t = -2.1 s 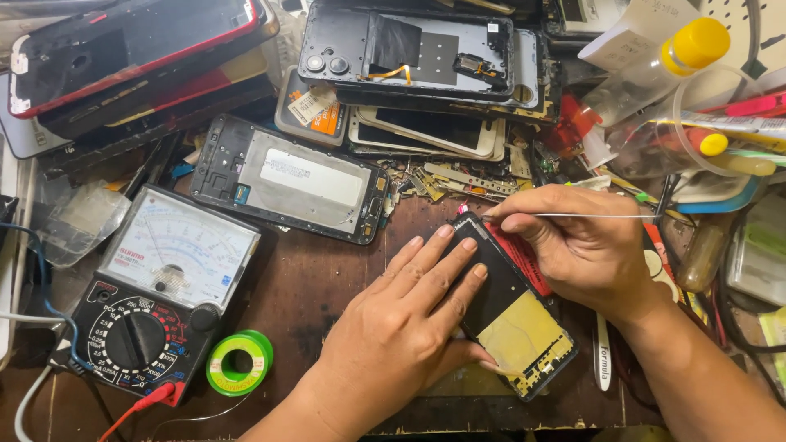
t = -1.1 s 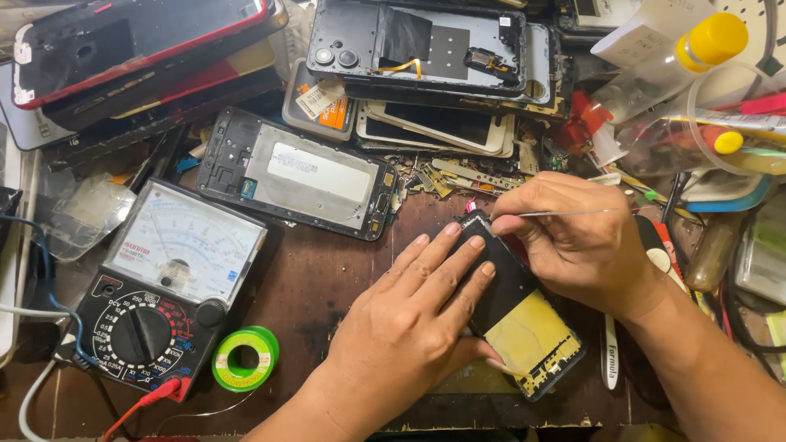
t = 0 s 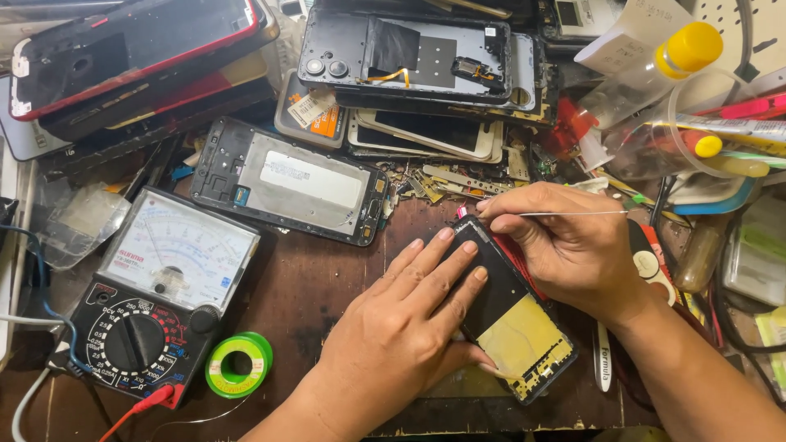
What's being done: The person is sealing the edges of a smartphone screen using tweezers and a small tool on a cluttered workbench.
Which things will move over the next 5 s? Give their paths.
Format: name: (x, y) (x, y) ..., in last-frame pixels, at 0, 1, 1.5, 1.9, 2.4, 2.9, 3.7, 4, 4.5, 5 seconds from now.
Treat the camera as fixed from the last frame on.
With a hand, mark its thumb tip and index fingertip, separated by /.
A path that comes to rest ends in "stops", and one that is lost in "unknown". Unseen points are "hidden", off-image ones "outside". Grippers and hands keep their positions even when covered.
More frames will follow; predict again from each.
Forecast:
silver metal tweezers: (553, 214) (551, 211) (557, 218) (559, 217) (550, 225) (578, 204) (552, 210) (549, 211) (557, 203) (541, 214)
right hand: (496, 217)/(490, 214) (492, 211)/(484, 212) (498, 224)/(492, 223) (499, 221)/(493, 217) (497, 225)/(489, 227) (518, 221)/(500, 225) (498, 218)/(493, 222) (501, 220)/(492, 221) (503, 216)/(493, 215) (494, 220)/(488, 224)

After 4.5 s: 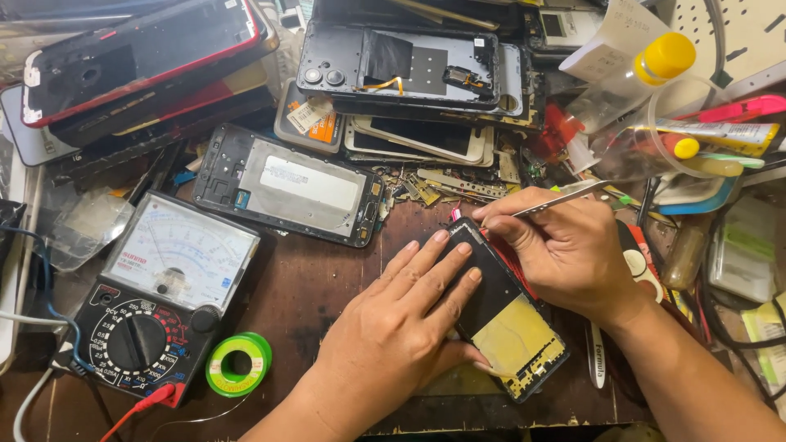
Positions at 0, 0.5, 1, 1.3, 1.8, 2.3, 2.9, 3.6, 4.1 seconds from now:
silver metal tweezers: (545, 205) (530, 216) (545, 198) (548, 201) (549, 210) (550, 210) (543, 221) (548, 222) (553, 219)
right hand: (494, 219)/(484, 217) (486, 222)/(480, 227) (495, 214)/(486, 217) (495, 213)/(485, 213) (498, 216)/(490, 222) (494, 216)/(487, 219) (491, 221)/(484, 225) (495, 222)/(486, 225) (499, 223)/(492, 232)

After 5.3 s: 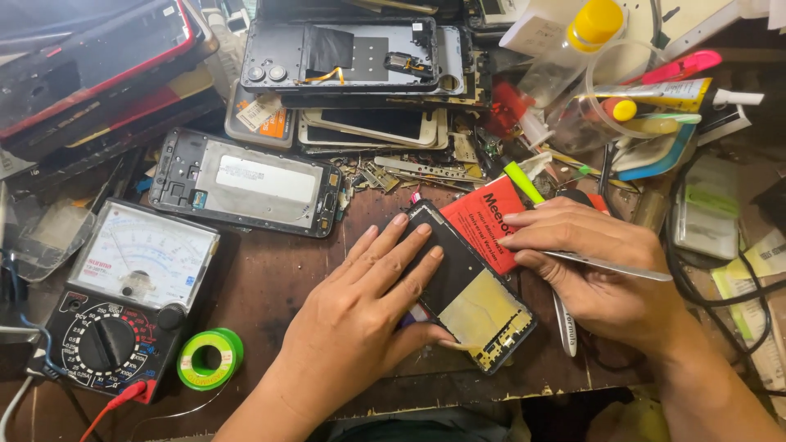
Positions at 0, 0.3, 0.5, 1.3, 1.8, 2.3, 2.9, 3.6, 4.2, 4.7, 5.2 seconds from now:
black smartphone frame with foil panel: (467, 289) (466, 285) (468, 288) (460, 294) (460, 294) (461, 300) (468, 303) (449, 295) (450, 286) (479, 280) (434, 303)
silver metal tweezers: (587, 262) (591, 254) (645, 222) (575, 249) (602, 218) (543, 221) (529, 214) (525, 280) (502, 327) (581, 333) (632, 312)
left hand: (453, 339)/(439, 252) (458, 342)/(444, 255) (460, 343)/(453, 266) (439, 228)/(443, 247) (376, 194)/(345, 230) (437, 311)/(402, 255) (444, 337)/(422, 254) (441, 331)/(421, 255) (409, 287)/(422, 254) (361, 277)/(395, 158) (344, 168)/(433, 167)
right hand: (516, 261)/(507, 246) (522, 250)/(512, 235) (575, 217)/(551, 219) (506, 246)/(504, 245) (535, 215)/(537, 208) (475, 218)/(467, 210) (464, 208)/(453, 202) (458, 282)/(467, 240) (455, 341)/(481, 280) (508, 360)/(536, 280) (565, 265)/(542, 235)

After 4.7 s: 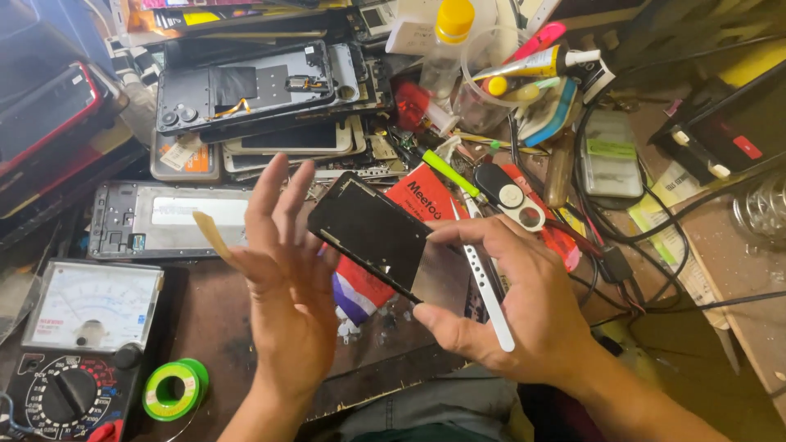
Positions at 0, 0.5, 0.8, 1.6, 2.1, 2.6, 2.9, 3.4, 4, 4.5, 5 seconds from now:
black smartphone frame with foil panel: (411, 258) (375, 288) (394, 325) (394, 352) (393, 349) (402, 349) (404, 350) (403, 349) (400, 349) stops
silver metal tweezers: (481, 277) (506, 247) (535, 228) (493, 228) (487, 224) (455, 230) (452, 228) (452, 232) (444, 233) (435, 237) (431, 236)
left hand: (229, 253)/(285, 160) (251, 179)/(335, 163) (317, 208)/(394, 197) (335, 216)/(422, 218) (334, 218)/(418, 225) (328, 223)/(423, 212) (336, 220)/(418, 204) stops
right hand: (424, 316)/(438, 241) (446, 220)/(430, 200) (473, 224)/(442, 202) (444, 241)/(431, 225) (446, 226)/(433, 220) (410, 238)/(393, 230) (406, 234)/(387, 232) (407, 236)/(389, 233) (398, 239)/(382, 235) (388, 240)/(373, 244) (383, 241)/(365, 241)

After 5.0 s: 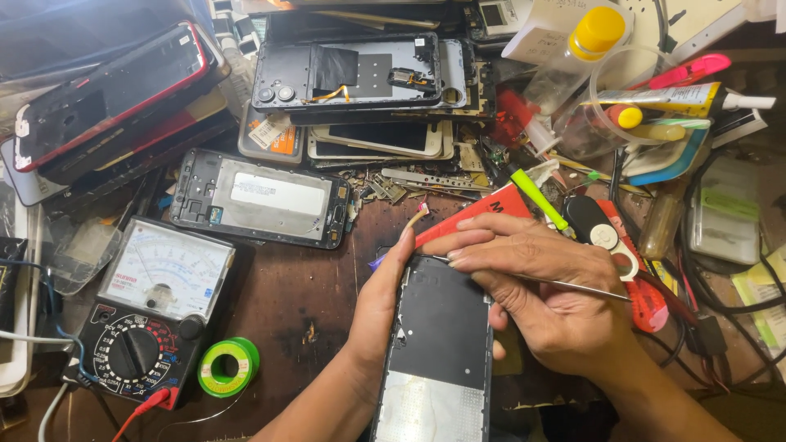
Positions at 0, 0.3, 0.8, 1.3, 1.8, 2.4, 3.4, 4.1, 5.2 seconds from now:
silver metal tweezers: (532, 277) (530, 277) (527, 279) (536, 284) (547, 277) (532, 278) (541, 282) (544, 266) (545, 270)
left hand: (414, 224)/(493, 227) (411, 223)/(491, 230) (411, 221)/(490, 229) (411, 225)/(498, 227) (412, 227)/(511, 255) (415, 224)/(490, 221) (414, 224)/(502, 227) (416, 226)/(496, 221) (408, 227)/(494, 223)
right hand: (473, 270)/(452, 265) (472, 270)/(449, 266) (469, 272)/(447, 264) (482, 268)/(462, 260) (493, 259)/(468, 264) (474, 264)/(451, 266) (485, 266)/(458, 263) (484, 254)/(464, 259) (485, 256)/(466, 261)

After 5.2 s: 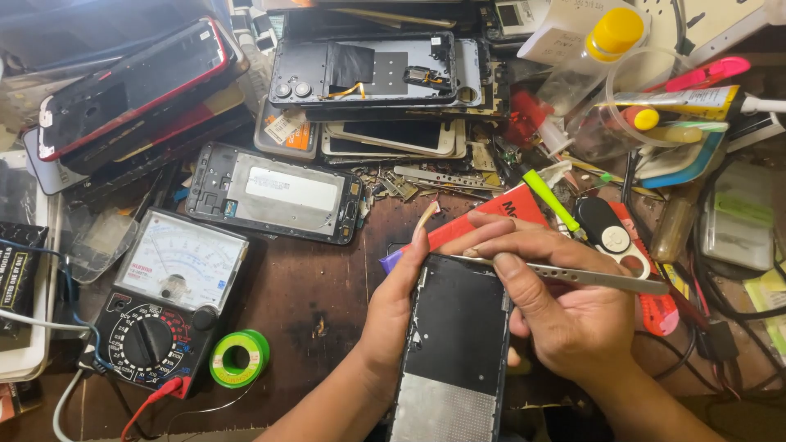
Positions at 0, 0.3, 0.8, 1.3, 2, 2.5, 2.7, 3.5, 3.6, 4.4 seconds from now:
black smartphone frame with foil panel: (454, 368) (474, 360) (472, 353) stops
silver metal tweezers: (565, 274) (571, 301) (536, 295) (534, 290) (555, 312) (545, 300) (542, 297) (557, 302) (561, 303) (509, 265)
left hand: (425, 228)/(511, 225) (414, 229)/(502, 224) (402, 227)/(487, 244) (417, 231)/(483, 239) (475, 246)/(494, 247) (398, 224)/(490, 250) (414, 227)/(491, 247) (473, 247)/(491, 241) (476, 250)/(492, 244) (423, 226)/(500, 223)
right hand: (504, 258)/(484, 263) (506, 274)/(501, 256) (479, 277)/(477, 268) (477, 270)/(470, 259) (493, 275)/(483, 264) (490, 278)/(482, 261) (486, 274)/(481, 260) (492, 271)/(484, 257) (493, 273)/(486, 260) (458, 258)/(456, 237)

